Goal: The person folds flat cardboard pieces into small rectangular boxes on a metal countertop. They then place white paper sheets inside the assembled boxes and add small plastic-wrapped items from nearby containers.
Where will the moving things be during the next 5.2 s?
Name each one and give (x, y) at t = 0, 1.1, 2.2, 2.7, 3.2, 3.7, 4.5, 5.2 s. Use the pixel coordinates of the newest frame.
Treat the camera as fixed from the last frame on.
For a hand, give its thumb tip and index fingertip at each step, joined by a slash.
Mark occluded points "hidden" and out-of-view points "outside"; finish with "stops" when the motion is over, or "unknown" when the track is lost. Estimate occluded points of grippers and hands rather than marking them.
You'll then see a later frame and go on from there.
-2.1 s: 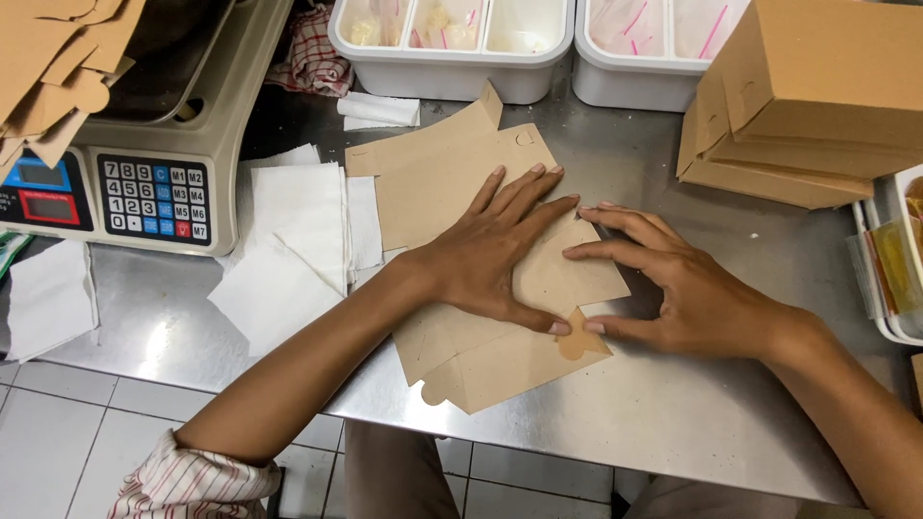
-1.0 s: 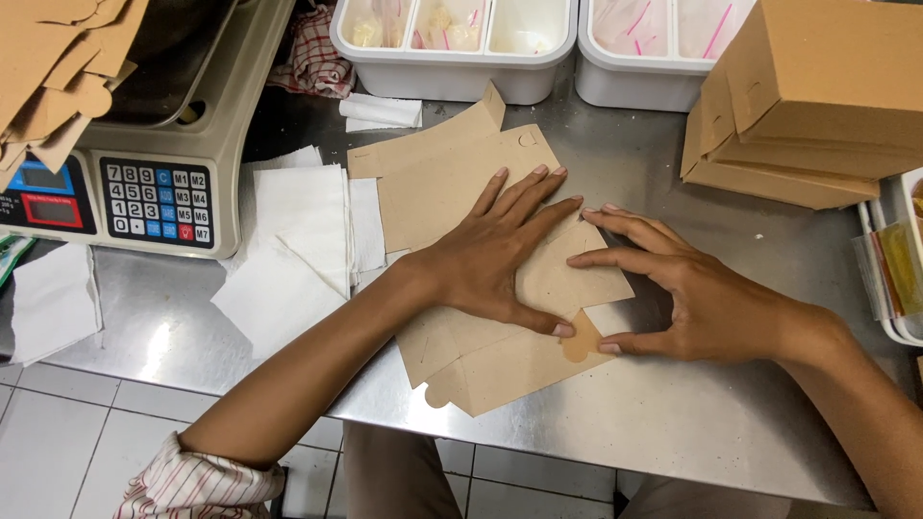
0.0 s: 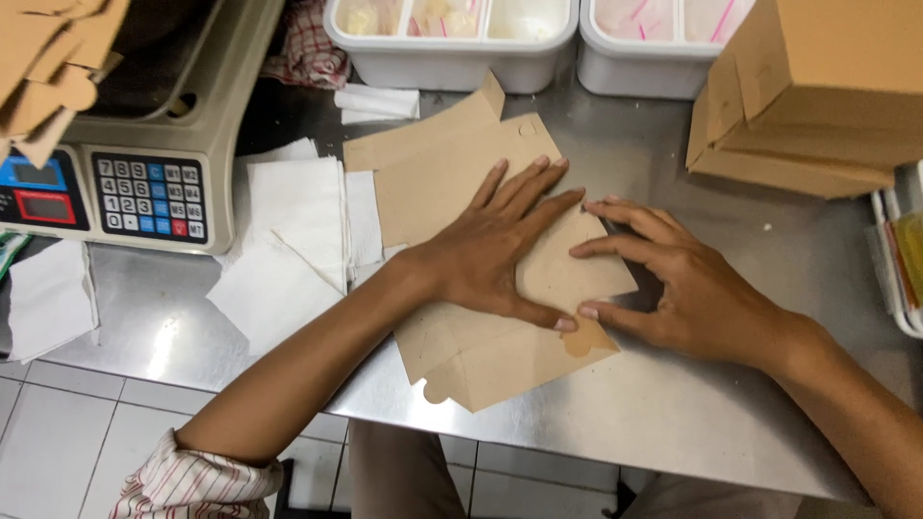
left hand: (569, 333)/(586, 191) (570, 328)/(586, 189) (479, 402)/(577, 227) (518, 361)/(568, 215) (521, 378)/(569, 216) (527, 406)/(569, 215) (513, 365)/(573, 218) (521, 383)/(569, 217)
right hand: (590, 314)/(572, 260) (605, 353)/(569, 271) (588, 293)/(574, 227) (545, 345)/(571, 214) (539, 358)/(572, 214) stops

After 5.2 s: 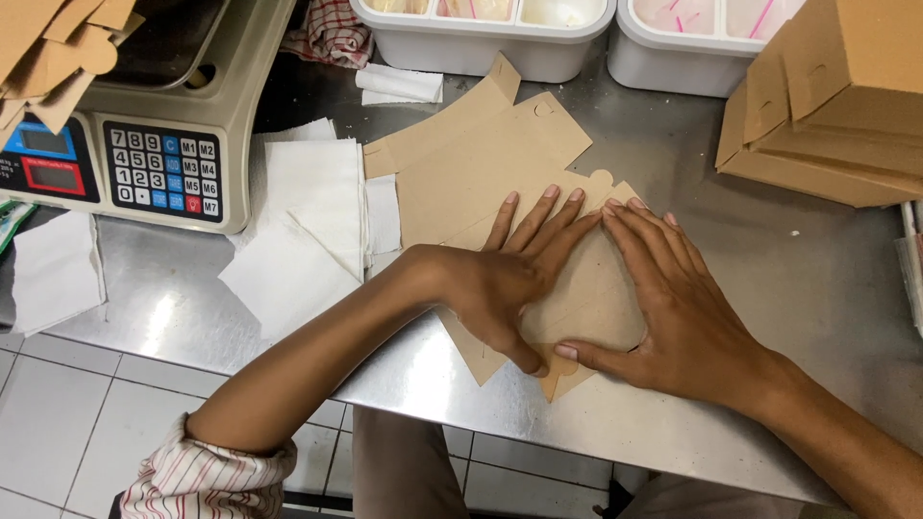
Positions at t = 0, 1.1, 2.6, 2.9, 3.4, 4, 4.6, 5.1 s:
brown die-cut cardboard box blank: (513, 231) (514, 231) (517, 224) (515, 213) stops
left hand: (540, 382)/(597, 215) (541, 380)/(599, 215) (523, 352)/(528, 338) (514, 330)/(496, 312) (506, 332)/(493, 317) (504, 334)/(509, 328) (515, 327)/(612, 220) (532, 329)/(601, 246)
right hand: (563, 353)/(601, 211) (571, 349)/(602, 209) (687, 251)/(660, 275) (690, 241)/(664, 233) (656, 266)/(645, 218) (632, 246)/(666, 253) (624, 260)/(628, 237) (635, 245)/(626, 229)

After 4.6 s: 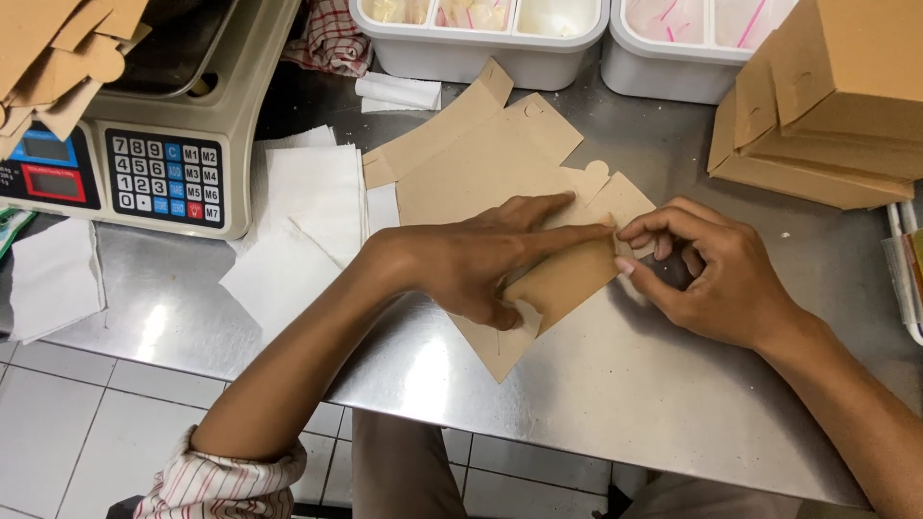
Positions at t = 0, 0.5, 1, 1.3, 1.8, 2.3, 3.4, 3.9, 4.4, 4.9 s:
left hand: (514, 330)/(607, 224) (531, 332)/(597, 250) (531, 319)/(597, 243) (533, 317)/(595, 257) (533, 309)/(595, 252) (534, 305)/(601, 249) (535, 292)/(598, 249) stops
right hand: (620, 264)/(624, 241) (630, 249)/(621, 234) (628, 239)/(624, 209) (623, 225)/(618, 199) (622, 219)/(621, 199) (631, 249)/(615, 213) (614, 218)/(622, 200) (628, 244)/(613, 206) (621, 236)/(615, 202) (617, 219)/(624, 204)

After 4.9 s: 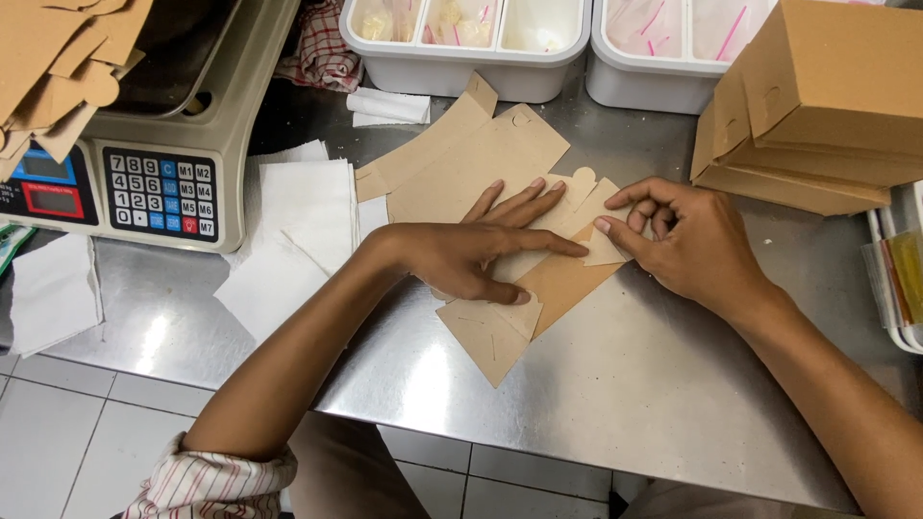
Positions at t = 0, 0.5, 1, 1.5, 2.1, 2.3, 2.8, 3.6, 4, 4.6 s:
left hand: (524, 302)/(586, 255) (524, 302)/(587, 254) (525, 302)/(586, 255) (525, 302)/(587, 254) (524, 298)/(585, 254) (524, 299)/(584, 254) (518, 299)/(584, 253) (522, 299)/(580, 234) (520, 298)/(572, 200) (508, 293)/(572, 202)
right hand: (603, 227)/(610, 212) (609, 237)/(602, 214) (613, 247)/(602, 217) (605, 231)/(604, 215) (606, 231)/(607, 213) (610, 242)/(603, 215) (594, 246)/(591, 239) (514, 329)/(528, 324) (510, 316)/(548, 309) (504, 317)/(542, 309)

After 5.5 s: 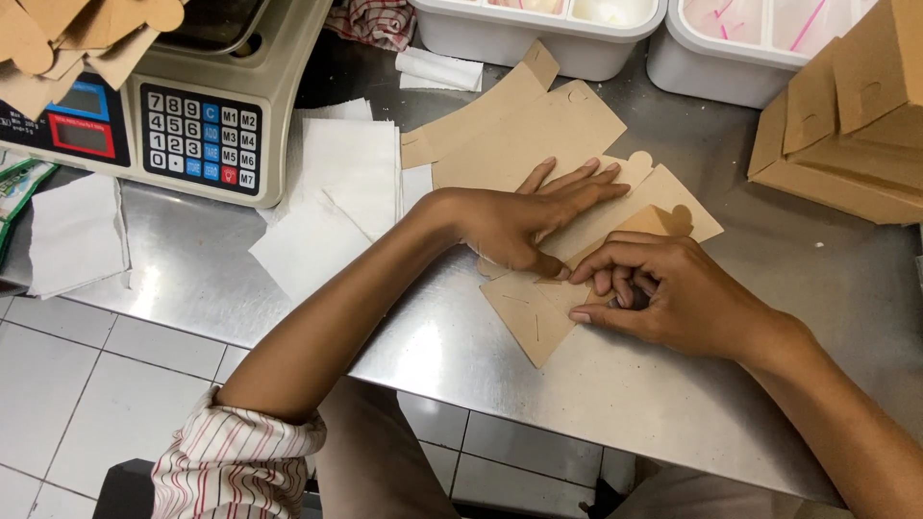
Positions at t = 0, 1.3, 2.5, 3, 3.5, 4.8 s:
brown die-cut cardboard box blank: (545, 193) (543, 192) (582, 199) (588, 181) (596, 165) (585, 172)
left hand: (566, 282)/(628, 188) (581, 317)/(629, 189) (602, 313)/(614, 293) (581, 347)/(654, 237) (635, 205)/(627, 219) (644, 228)/(644, 240)
right hand: (575, 325)/(572, 290) (644, 227)/(647, 214) (731, 211)/(683, 205) (689, 234)/(703, 233) (781, 183)/(763, 185) (649, 262)/(655, 268)

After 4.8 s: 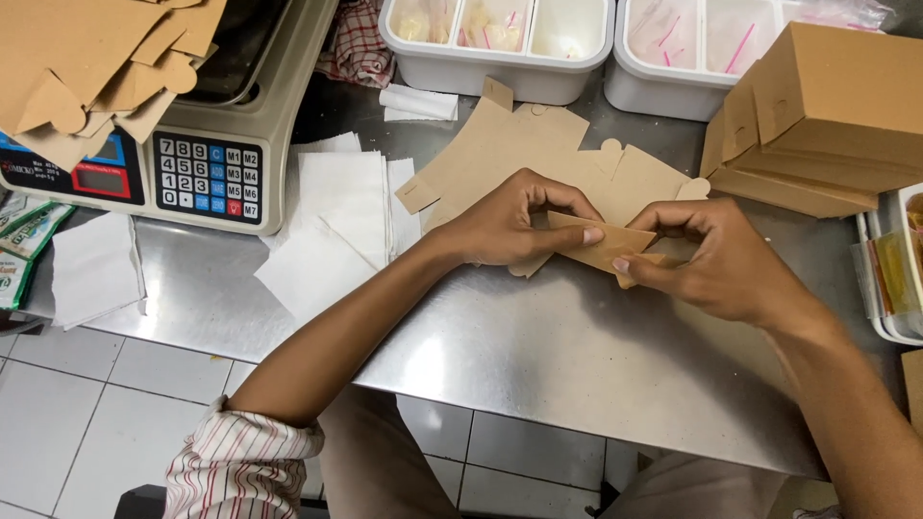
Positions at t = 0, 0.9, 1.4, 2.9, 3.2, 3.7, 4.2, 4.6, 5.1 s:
brown die-cut cardboard box blank: (548, 187) (549, 185) (547, 184) (528, 192) (531, 197) (539, 187) (518, 190) (506, 199) (506, 188)
left hand: (599, 233)/(602, 244) (597, 240)/(602, 247) (593, 248)/(598, 251) (574, 225)/(594, 204) (577, 249)/(599, 221) (588, 244)/(619, 205) (597, 192)/(606, 101) (588, 197)/(607, 146) (603, 196)/(594, 175)
right hand: (611, 263)/(617, 268) (609, 257)/(620, 276) (596, 270)/(606, 271) (666, 193)/(701, 118) (680, 187)/(704, 120) (679, 232)/(672, 201) (607, 306)/(614, 285) (629, 309)/(572, 288) (650, 232)/(632, 230)

